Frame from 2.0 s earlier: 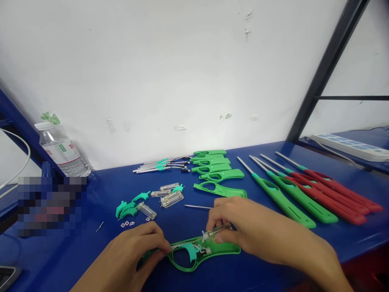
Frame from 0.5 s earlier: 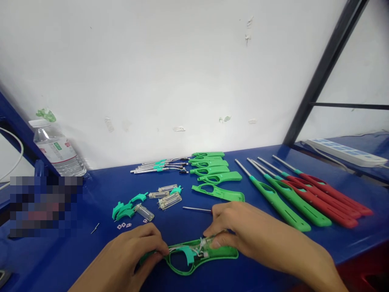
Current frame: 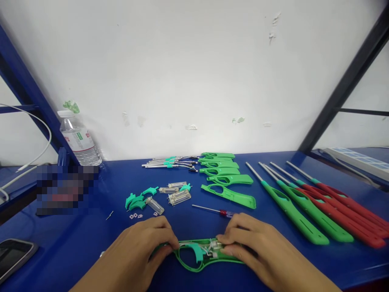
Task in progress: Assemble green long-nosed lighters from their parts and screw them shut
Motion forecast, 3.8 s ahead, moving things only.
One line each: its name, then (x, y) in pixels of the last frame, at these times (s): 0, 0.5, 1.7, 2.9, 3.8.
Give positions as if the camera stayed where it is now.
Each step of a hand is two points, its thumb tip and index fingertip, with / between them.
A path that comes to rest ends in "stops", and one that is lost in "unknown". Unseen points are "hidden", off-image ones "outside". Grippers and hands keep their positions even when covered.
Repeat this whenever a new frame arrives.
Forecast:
green lighter cover half: (230, 195) (230, 195) (230, 195) (230, 195) (248, 191)
left hand: (170, 242)/(177, 257) (171, 244)/(178, 254) (166, 246)/(177, 257) (169, 246)/(175, 260) (170, 237)/(187, 228)
right hand: (222, 246)/(218, 252) (222, 248)/(215, 243) (222, 274)/(209, 255) (257, 211)/(240, 197) (282, 199)/(277, 197)

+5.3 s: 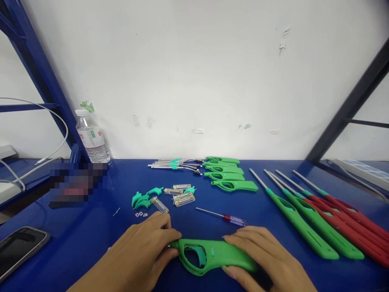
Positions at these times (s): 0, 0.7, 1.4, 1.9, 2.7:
left hand: (168, 247)/(180, 250) (168, 247)/(180, 254) (168, 242)/(174, 257) (168, 242)/(179, 253) (146, 259)/(182, 240)

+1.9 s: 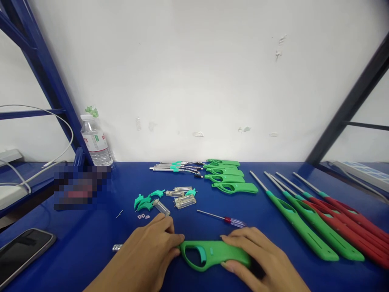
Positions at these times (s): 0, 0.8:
left hand: (170, 244)/(181, 255) (149, 261)/(184, 242)

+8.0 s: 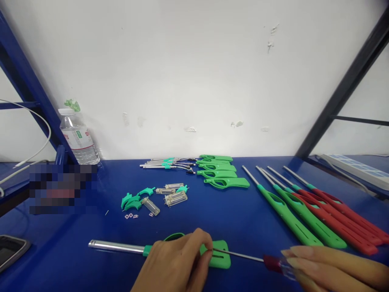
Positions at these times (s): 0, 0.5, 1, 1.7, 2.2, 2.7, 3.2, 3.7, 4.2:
green lighter body with metal nozzle: (170, 242) (171, 244) (171, 246) (171, 245) (169, 246) (156, 249) (154, 248) stops
green lighter cover half: (218, 254) (218, 253) (222, 253) (222, 254) (218, 250) (208, 248) stops
screwdriver with red and purple handle: hidden hidden hidden (255, 233) (240, 231) (226, 218) (229, 226) (228, 226) (233, 227)
left hand: (199, 249)/(206, 261) (203, 253)/(212, 264) (212, 242)/(225, 251) (214, 243)/(224, 253) (209, 255)/(224, 238) (196, 253)/(209, 238) (197, 252)/(210, 237) stops

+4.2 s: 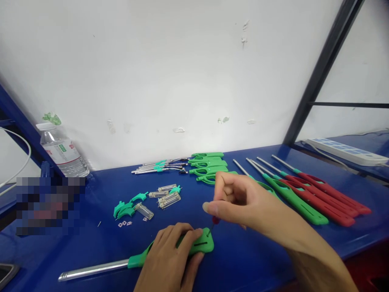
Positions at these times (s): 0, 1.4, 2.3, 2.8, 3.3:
green lighter body with metal nozzle: (149, 251) (149, 251) (149, 252) (152, 247) (154, 242)
screwdriver with red and purple handle: (215, 221) (211, 218) (207, 198) (202, 208) (201, 212)
right hand: (194, 211)/(220, 208) (201, 203)/(208, 212) (216, 188)/(220, 192) (215, 216)/(214, 214) (212, 217)/(215, 215)

